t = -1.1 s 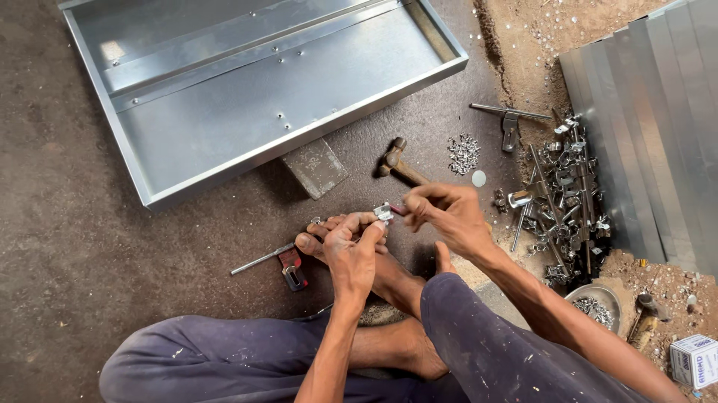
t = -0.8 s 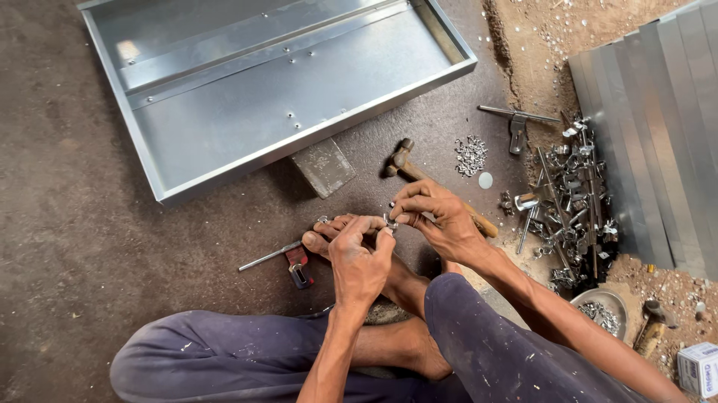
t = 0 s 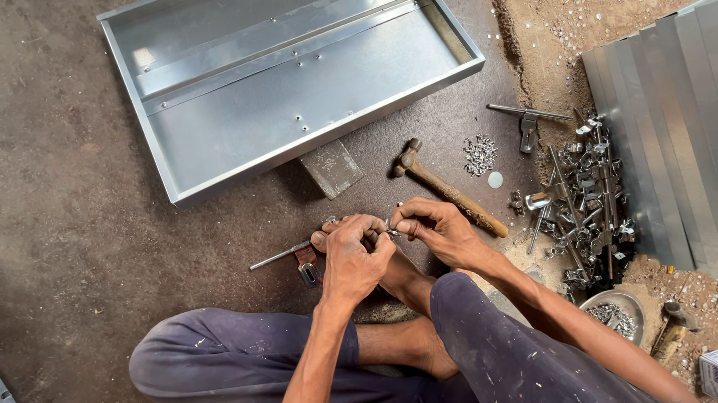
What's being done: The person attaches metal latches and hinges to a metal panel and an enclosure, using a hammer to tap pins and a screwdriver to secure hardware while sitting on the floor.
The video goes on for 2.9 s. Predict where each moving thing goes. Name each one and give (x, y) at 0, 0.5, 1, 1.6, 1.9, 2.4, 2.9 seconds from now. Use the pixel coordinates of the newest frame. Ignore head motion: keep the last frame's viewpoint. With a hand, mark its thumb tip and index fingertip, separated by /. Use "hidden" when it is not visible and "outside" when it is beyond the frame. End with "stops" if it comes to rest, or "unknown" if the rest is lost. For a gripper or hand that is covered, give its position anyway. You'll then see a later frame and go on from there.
shallow sheet-metal tray panel: (289, 87) (289, 87) (289, 87) (289, 87) (316, 60) (259, 48) (246, 52)
small shiny metal latch: (389, 228) (390, 230) (395, 227) (387, 211) (364, 165) (266, 0) (245, 8)
left hand: (386, 236)/(383, 233) (386, 238)/(383, 237) (386, 231)/(385, 230) (320, 158)/(315, 140) (295, 117)/(303, 66) outside (240, 12)/outside
right hand: (398, 229)/(393, 225) (397, 232)/(389, 215) (405, 227)/(401, 216) (398, 210)/(387, 198) (378, 169)/(369, 147) (278, 20)/outside (271, 32)/(263, 13)

